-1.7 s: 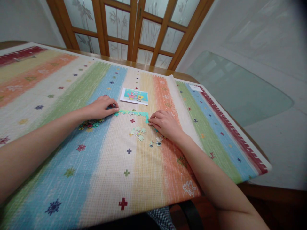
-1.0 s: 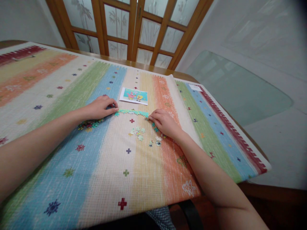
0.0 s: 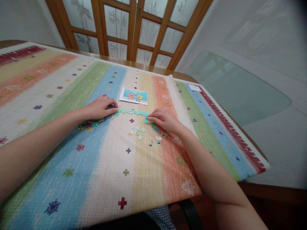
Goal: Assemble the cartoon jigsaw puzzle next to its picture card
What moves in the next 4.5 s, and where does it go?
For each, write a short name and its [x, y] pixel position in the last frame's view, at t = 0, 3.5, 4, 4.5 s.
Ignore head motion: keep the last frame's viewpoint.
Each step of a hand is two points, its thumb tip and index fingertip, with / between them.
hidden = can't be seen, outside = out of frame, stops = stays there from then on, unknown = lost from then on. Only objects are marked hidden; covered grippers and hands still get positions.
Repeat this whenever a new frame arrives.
right hand: [149, 119]/[147, 120] [159, 110]/[157, 117] [159, 110]/[156, 117] [156, 114]/[154, 117]

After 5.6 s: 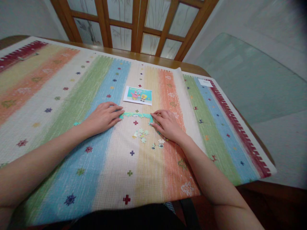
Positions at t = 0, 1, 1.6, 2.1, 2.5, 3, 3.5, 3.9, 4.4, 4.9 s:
left hand: [121, 119]/[125, 113] [80, 85]/[87, 83] [66, 77]/[75, 77] [64, 76]/[74, 76] [65, 76]/[75, 77] [66, 77]/[76, 78] stops
right hand: [151, 124]/[150, 116] [194, 101]/[186, 102] [192, 101]/[184, 102] [191, 102]/[184, 103] stops

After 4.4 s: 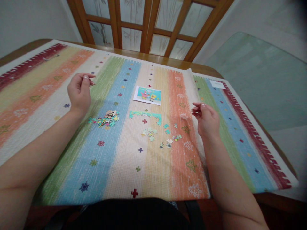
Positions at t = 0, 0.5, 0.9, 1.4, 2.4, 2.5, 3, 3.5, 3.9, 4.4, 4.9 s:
left hand: [85, 76]/[93, 77] [86, 77]/[95, 77] [86, 77]/[95, 77] [86, 76]/[94, 77] [113, 108]/[113, 104] [115, 120]/[113, 109] [109, 110]/[108, 111] [100, 101]/[103, 102] [100, 100]/[100, 101] [99, 99]/[103, 101] [97, 100]/[102, 100]

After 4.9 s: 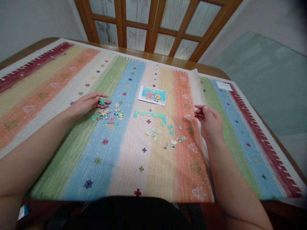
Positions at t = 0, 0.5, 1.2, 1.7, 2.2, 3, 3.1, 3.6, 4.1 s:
teal puzzle edge piece: [164, 123] [164, 123] [164, 123] [164, 123] [163, 127] [159, 128] [156, 130] [150, 130] [134, 121]
left hand: [102, 98]/[107, 99] [105, 101]/[107, 98] [103, 101]/[103, 96] [117, 121]/[121, 117] [116, 119]/[122, 117] [143, 130]/[147, 131] [150, 133]/[151, 138] [148, 132]/[145, 136] [134, 122]/[129, 124]
right hand: [203, 106]/[197, 107] [203, 106]/[197, 108] [201, 106]/[194, 108] [165, 127]/[164, 125] [164, 128]/[165, 128] [159, 128]/[162, 130] [156, 132]/[160, 134] [151, 143]/[146, 141] [147, 143]/[145, 141]

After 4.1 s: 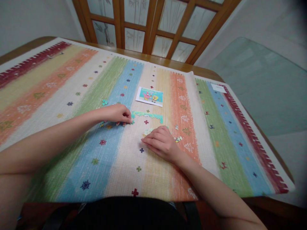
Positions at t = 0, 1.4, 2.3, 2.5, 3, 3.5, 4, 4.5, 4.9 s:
teal puzzle edge piece: [132, 121] [162, 124] [161, 122] [161, 122] [162, 124] stops
left hand: [131, 122]/[127, 125] [161, 129]/[159, 137] [156, 130]/[156, 128] [156, 133]/[160, 124] [156, 135]/[161, 126] [156, 133]/[161, 127] [155, 128]/[160, 126] [150, 122]/[157, 121] [150, 122]/[156, 121]
right hand: [144, 143]/[142, 141] [162, 121]/[161, 127] [167, 123]/[162, 122] [167, 129]/[161, 122] [167, 132]/[162, 125] [171, 127]/[164, 125] [170, 129]/[167, 127] [171, 134]/[168, 132] [172, 135]/[170, 134]

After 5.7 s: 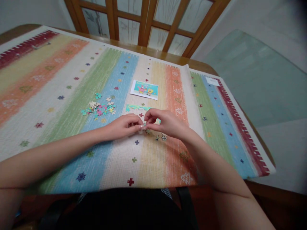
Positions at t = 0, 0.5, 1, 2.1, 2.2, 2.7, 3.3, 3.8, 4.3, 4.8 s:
teal puzzle piece: [144, 125] [132, 117] [129, 116] [128, 115] [129, 117] [128, 120] [130, 121] [128, 125] stops
left hand: [144, 127]/[141, 131] [129, 117]/[130, 123] [130, 120]/[130, 126] [127, 115]/[125, 118] [127, 116]/[126, 119] [128, 117]/[126, 121] [129, 122]/[127, 125] [128, 126]/[126, 128] [125, 123]/[121, 126] [125, 118]/[121, 120]
right hand: [146, 126]/[146, 123] [135, 120]/[134, 122] [129, 115]/[131, 120] [135, 114]/[133, 119] [134, 114]/[132, 118] [130, 118]/[130, 125] [132, 121]/[132, 127] [166, 115]/[165, 116] [165, 123]/[161, 121] [189, 107]/[185, 105]

